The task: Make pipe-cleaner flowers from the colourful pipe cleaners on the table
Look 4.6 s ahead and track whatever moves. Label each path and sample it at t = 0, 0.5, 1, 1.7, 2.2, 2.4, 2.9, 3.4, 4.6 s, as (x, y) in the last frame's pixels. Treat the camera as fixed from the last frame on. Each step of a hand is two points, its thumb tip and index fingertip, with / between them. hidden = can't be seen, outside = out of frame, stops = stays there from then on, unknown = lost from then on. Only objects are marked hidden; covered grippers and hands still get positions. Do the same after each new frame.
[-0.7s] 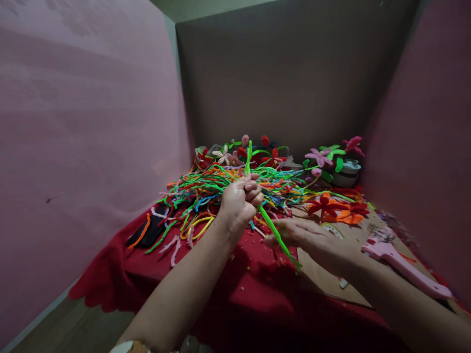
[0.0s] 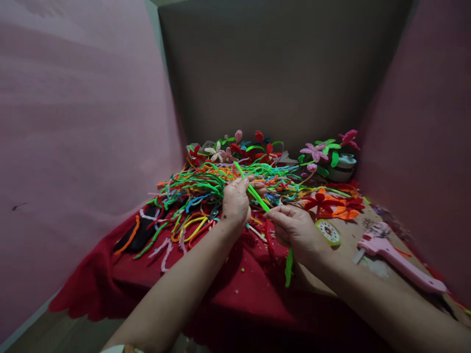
green pipe cleaners: (268, 210) (278, 203) (280, 203) (283, 202) (281, 203) (279, 205) (278, 209) (280, 211) (283, 220)
left hand: (252, 179)/(254, 179) (273, 190)/(275, 190) (277, 201)/(276, 204) (277, 197)/(278, 204) (275, 206)/(280, 208) (269, 204)/(271, 211) (271, 205)/(271, 211) (282, 212)/(280, 218) (271, 216)/(268, 210)
right hand: (266, 212)/(272, 219) (277, 202)/(276, 212) (280, 205)/(281, 211) (283, 203)/(285, 208) (282, 207)/(287, 212) (280, 209)/(284, 214) (279, 209)/(281, 218) (282, 214)/(294, 221) (282, 218)/(284, 225)

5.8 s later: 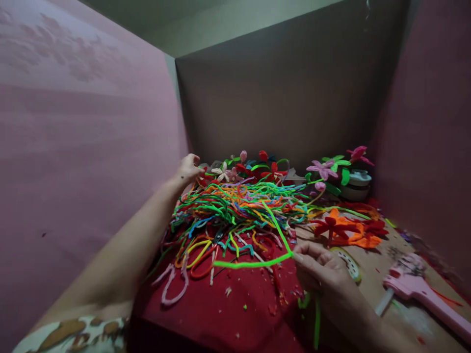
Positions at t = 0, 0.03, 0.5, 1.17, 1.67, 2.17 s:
bunch of red, white and pink pipe-cleaner flowers: (229, 171) (229, 171) (229, 171) (242, 170) (247, 169) (249, 171)
right hand: (293, 251)/(296, 259) (293, 251)/(295, 259) (302, 244)/(296, 251) (296, 244)/(294, 251) (294, 246)/(293, 251) (291, 247)/(290, 253)

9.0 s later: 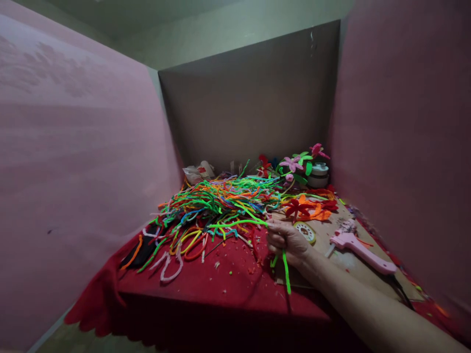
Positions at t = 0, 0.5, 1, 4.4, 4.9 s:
green pipe cleaners: (267, 225) (301, 231) (289, 239) (311, 243) (311, 244)
right hand: (268, 226)/(274, 227) (307, 233)/(305, 238) (324, 232)/(331, 242) (314, 243)/(319, 250) (312, 243)/(314, 245)

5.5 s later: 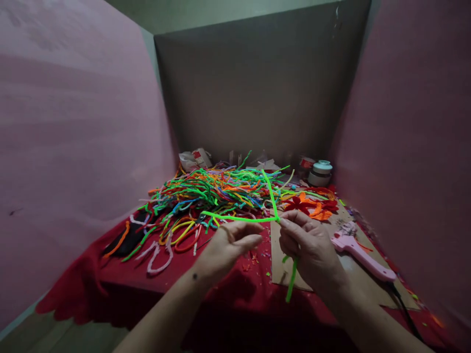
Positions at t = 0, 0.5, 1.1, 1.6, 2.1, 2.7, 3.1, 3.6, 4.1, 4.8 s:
green pipe cleaners: (278, 220) (259, 213) (254, 209) (250, 203) (249, 202) (242, 202) (241, 206) (241, 206) (241, 207) (250, 210)
left hand: (260, 239)/(262, 234) (258, 214)/(257, 215) (255, 206)/(257, 210) (254, 199)/(254, 204) (254, 196)/(250, 203) (245, 195)/(243, 202) (245, 198)/(244, 203) (246, 198)/(241, 205) (245, 198)/(241, 205) (253, 206)/(251, 208)
right hand: (279, 220)/(283, 223) (259, 217)/(259, 223) (254, 228)/(254, 240) (258, 239)/(253, 235) (255, 244)/(253, 240) (242, 244)/(243, 248) (241, 261)/(241, 270) (242, 269)/(240, 285) (245, 268)/(242, 286) (246, 212)/(248, 211)

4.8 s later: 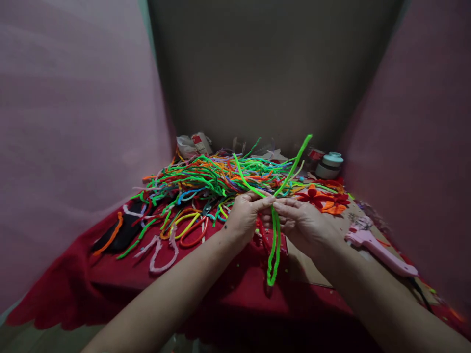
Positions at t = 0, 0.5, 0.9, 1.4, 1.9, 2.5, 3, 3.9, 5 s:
green pipe cleaners: (273, 202) (274, 200) (277, 200) (280, 200) (277, 206) (274, 213) (271, 227) (277, 229) (285, 232)
left hand: (277, 198)/(272, 199) (271, 198)/(271, 192) (276, 198)/(272, 194) (271, 191)/(265, 201) (270, 201)/(273, 206) (273, 207)/(268, 214) (271, 201)/(267, 207) (272, 197)/(268, 201) (280, 200)/(271, 212)
right hand: (271, 204)/(270, 203) (275, 197)/(276, 200) (276, 200)/(276, 201) (277, 200)/(278, 200) (276, 204)/(285, 200) (277, 202)/(265, 194) (272, 204)/(271, 215) (268, 210)/(267, 213) (269, 217)/(271, 223)

